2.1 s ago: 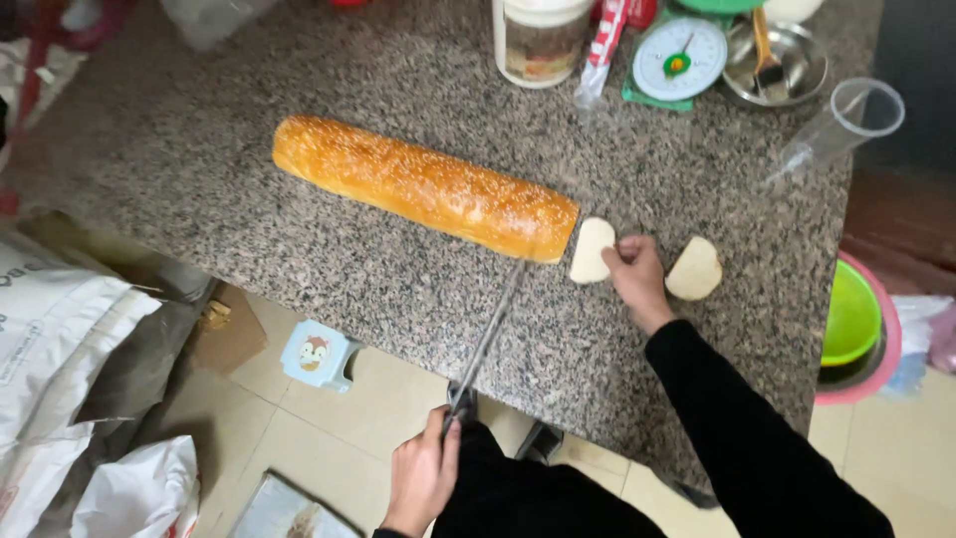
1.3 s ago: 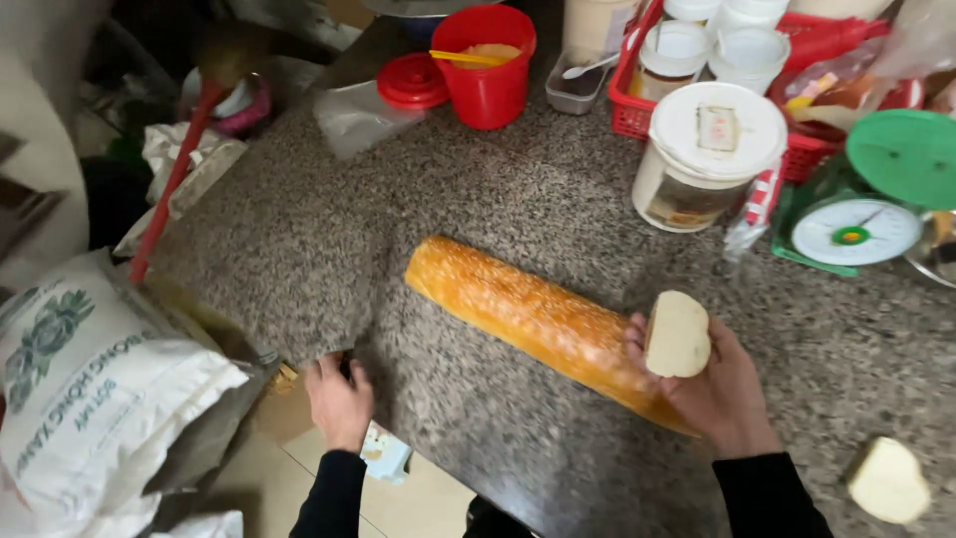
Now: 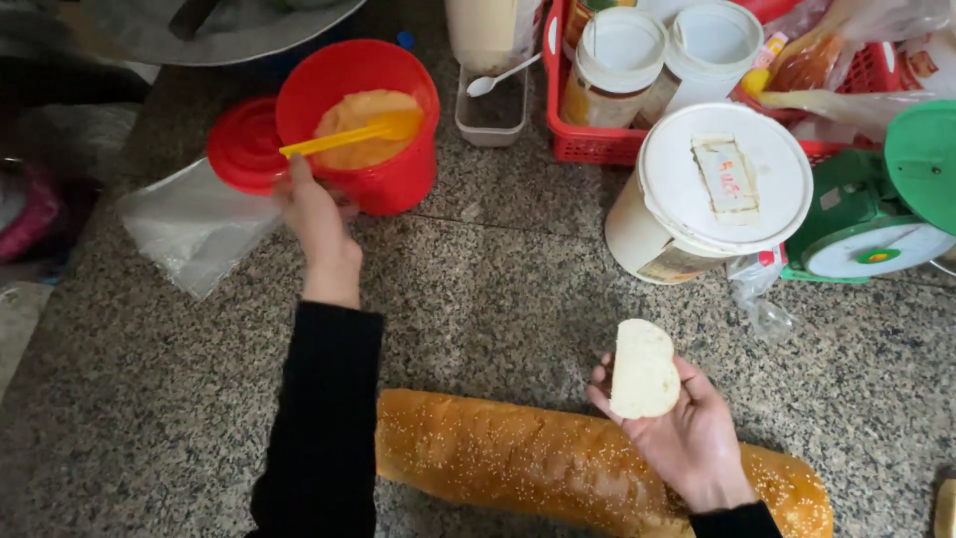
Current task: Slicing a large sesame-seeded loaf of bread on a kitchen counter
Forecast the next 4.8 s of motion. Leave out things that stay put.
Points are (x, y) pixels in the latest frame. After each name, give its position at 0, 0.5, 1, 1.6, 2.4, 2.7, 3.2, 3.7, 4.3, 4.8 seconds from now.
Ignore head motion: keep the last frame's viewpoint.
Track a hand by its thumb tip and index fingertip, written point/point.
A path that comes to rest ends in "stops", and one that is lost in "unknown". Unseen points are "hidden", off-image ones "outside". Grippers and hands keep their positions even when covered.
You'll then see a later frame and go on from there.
slice of white bread: (644, 369) (607, 313) (584, 314) (590, 323) (720, 441) (731, 468) (761, 529) outside outside outside
yellow plastic spatula: (353, 136) (376, 132) (383, 114) (356, 114) (622, 537) outside (657, 526) outside outside outside
left hand: (293, 161)/(304, 170) (386, 149)/(378, 112) (403, 129)/(385, 115) (357, 125)/(357, 102) outside/(639, 534) outside (679, 533)/(667, 531) outside/(696, 527) outside outside
right hand: (673, 356)/(624, 334) (632, 300)/(606, 278) (607, 300)/(575, 281) (616, 311)/(582, 286) (758, 441)/(720, 413) (773, 459)/(719, 422) (820, 514)/(767, 470) outside/(782, 503) outside/(824, 509) outside/(813, 517)

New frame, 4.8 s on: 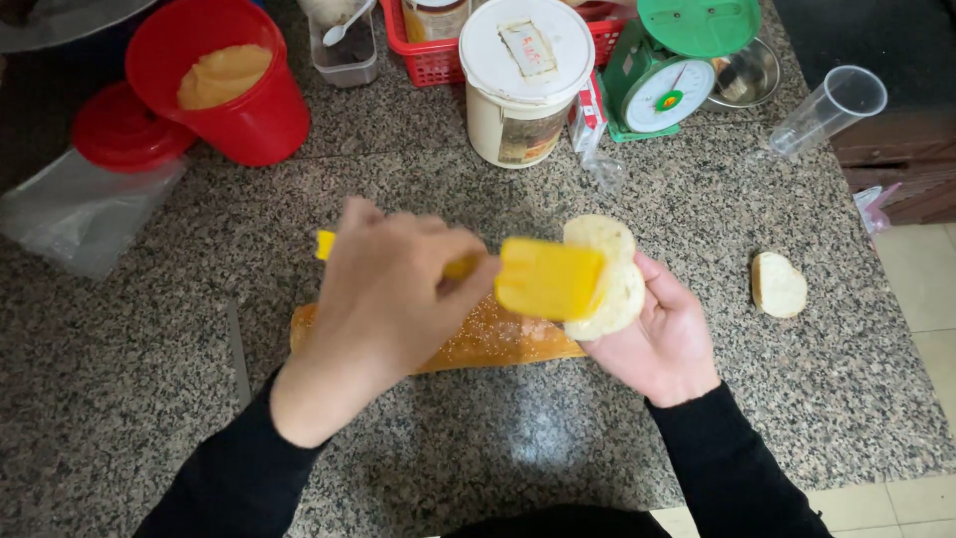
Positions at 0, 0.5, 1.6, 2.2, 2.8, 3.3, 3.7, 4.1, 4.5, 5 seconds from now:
slice of white bread: (606, 278) (598, 277) (597, 247) (615, 236) (598, 212) (571, 205) (554, 202) (547, 217) (487, 204) (390, 208)
yellow plastic spatula: (466, 267) (416, 199) (179, 52) (220, 85) stops
round white tub lid: (526, 48) (526, 48) (526, 48) (533, 51) (378, 16) (388, 141) (392, 132) stops
left hand: (502, 258)/(489, 274) (453, 181)/(428, 220) (186, 72)/(167, 68) (491, 81)/(506, 72) (336, 53)/(336, 34) (361, 171)/(361, 160) (461, 176)/(471, 168) (523, 210)/(530, 198) (456, 203)/(459, 195) (358, 222)/(367, 217)
right hand: (633, 252)/(579, 233) (629, 255)/(571, 236) (618, 232)/(575, 217) (635, 222)/(596, 204) (622, 205)/(589, 181) (598, 194)/(557, 177) (579, 180)/(533, 175) (572, 193)/(523, 197) (564, 156)/(526, 169) (558, 101)/(564, 108)

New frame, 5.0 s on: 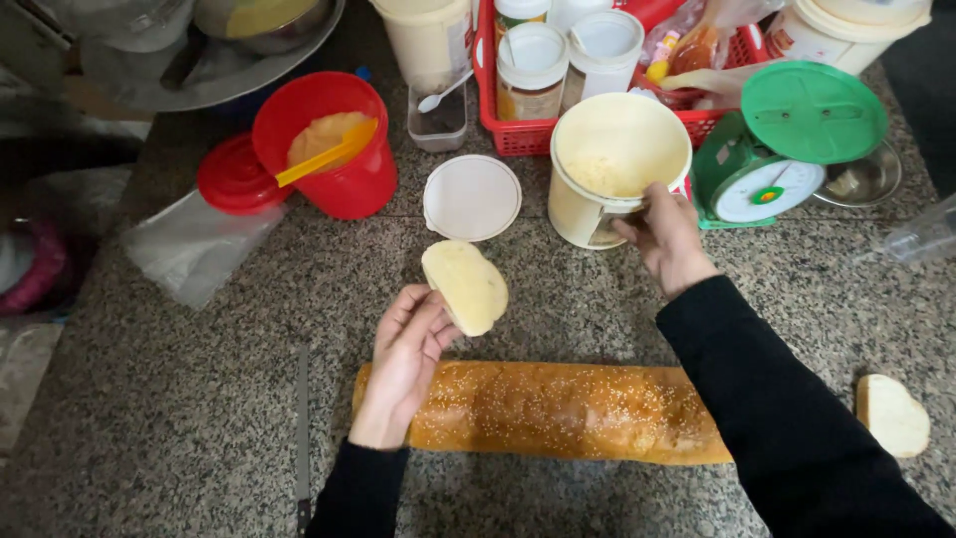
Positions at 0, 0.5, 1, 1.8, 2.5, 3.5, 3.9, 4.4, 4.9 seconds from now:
slice of white bread: (465, 287) (549, 329) outside hidden hidden outside outside outside outside
cream plastic tub of crumbly topping: (615, 169) outside outside outside stops
left hand: (433, 299)/(441, 292) (515, 333)/(516, 333) outside outside outside outside outside outside outside
right hand: (643, 189)/(647, 193) outside outside outside outside outside outside outside outside

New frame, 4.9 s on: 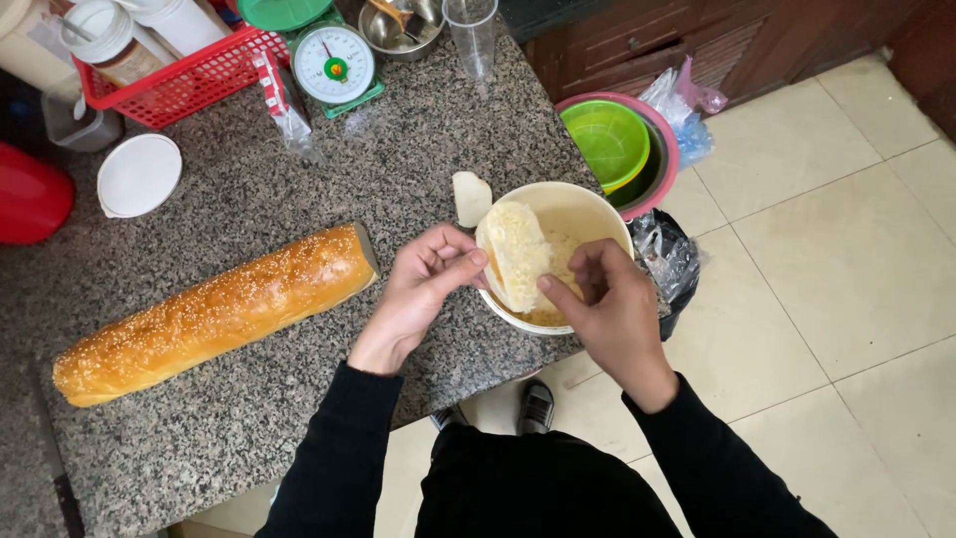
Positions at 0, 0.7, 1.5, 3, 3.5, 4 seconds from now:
slice of white bread: (514, 254) (446, 235) (171, 272) (199, 248) (264, 276) (273, 300)
cream plastic tub of crumbly topping: (556, 259) (552, 260) (401, 97) (189, 98) stops
left hand: (484, 254)/(482, 250) (418, 249)/(421, 247) (149, 303)/(151, 304) (194, 272)/(185, 269) (267, 301)/(253, 265) (269, 324)/(269, 293)
right hand: (546, 283)/(576, 273) (610, 251)/(621, 263) (476, 95)/(492, 102) (171, 290)/(202, 239) (261, 300)/(269, 276) (280, 321)/(288, 305)

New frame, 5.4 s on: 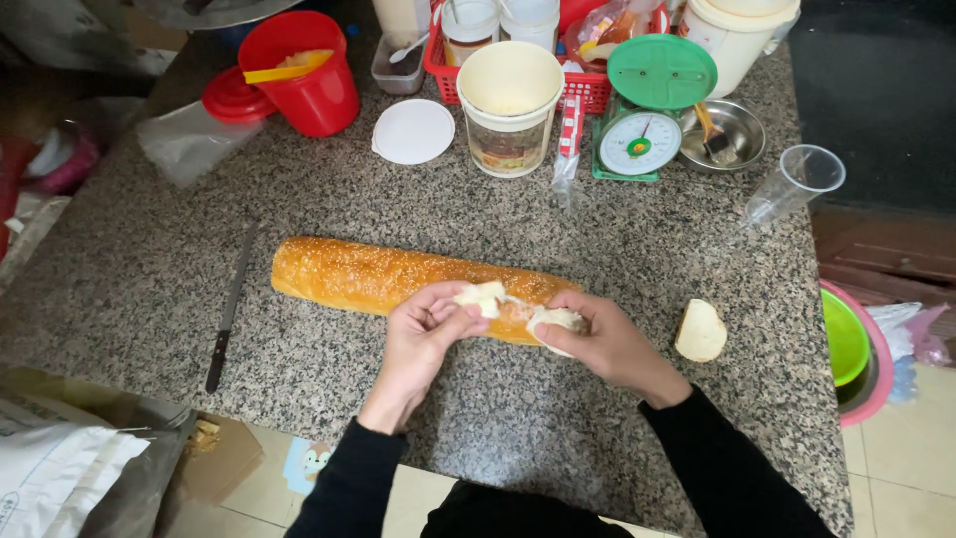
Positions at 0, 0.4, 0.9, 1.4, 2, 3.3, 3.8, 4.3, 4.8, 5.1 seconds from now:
slice of white bread: (556, 324) (557, 323) (564, 319) (675, 260) (735, 274) stops
small bite-size piece of bread: (481, 297) (513, 302) (509, 258) hidden hidden hidden hidden hidden hidden hidden
left hand: (475, 312)/(473, 285) (504, 319)/(500, 297) (496, 273)/(489, 230) (619, 319)/(621, 313) (613, 309)/(628, 280) (557, 421)/(542, 355) (183, 457)/(157, 428) (84, 533)/(77, 505) (110, 507)/(117, 477) (125, 476)/(134, 450)
right hand: (533, 336)/(539, 333) (543, 333)/(534, 317) (551, 332)/(546, 313) (657, 265)/(660, 255) (719, 274)/(739, 268) (478, 356)/(422, 333) (244, 386)/(256, 377) (241, 399)/(291, 360) (199, 453)/(262, 398) (238, 413)/(286, 378)

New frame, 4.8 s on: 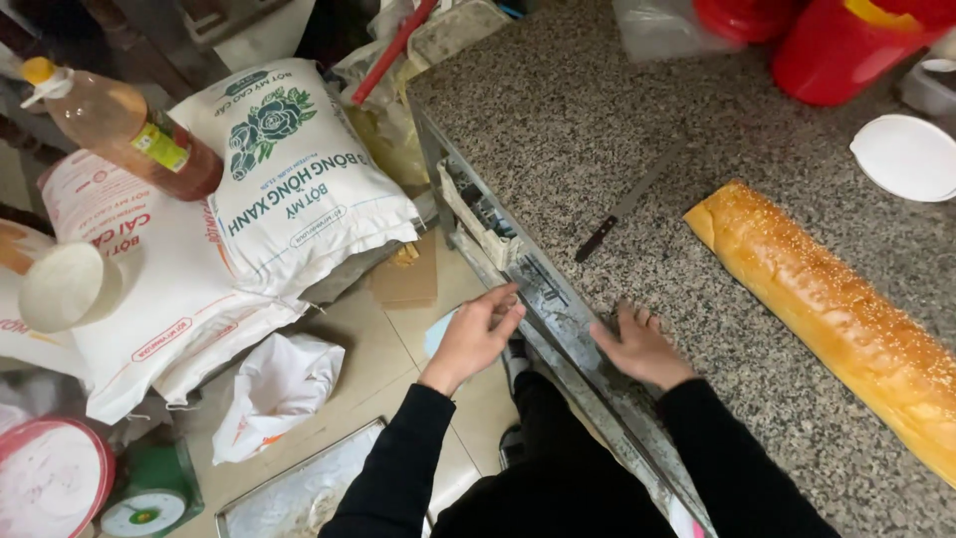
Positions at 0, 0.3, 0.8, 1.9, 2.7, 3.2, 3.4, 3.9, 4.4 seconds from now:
long knife with black handle: (627, 205) (627, 205) (622, 212) (770, 243) (755, 259) (757, 260) (754, 257) (753, 259) (779, 257)
left hand: (523, 310)/(522, 287) (546, 296)/(544, 276) (616, 246)/(602, 229) (729, 178)/(734, 174) (714, 179)/(714, 180) (710, 185)/(711, 186) (711, 189)/(710, 190) (718, 189)/(712, 189) (778, 172)/(786, 173)
right hand: (584, 318)/(623, 306) (609, 306)/(638, 302) (765, 295)/(743, 291) (835, 288)/(806, 283) (845, 340)/(813, 332) (848, 329)/(815, 326) (844, 324)/(813, 325) (843, 321)/(813, 324) (844, 323)/(820, 319)

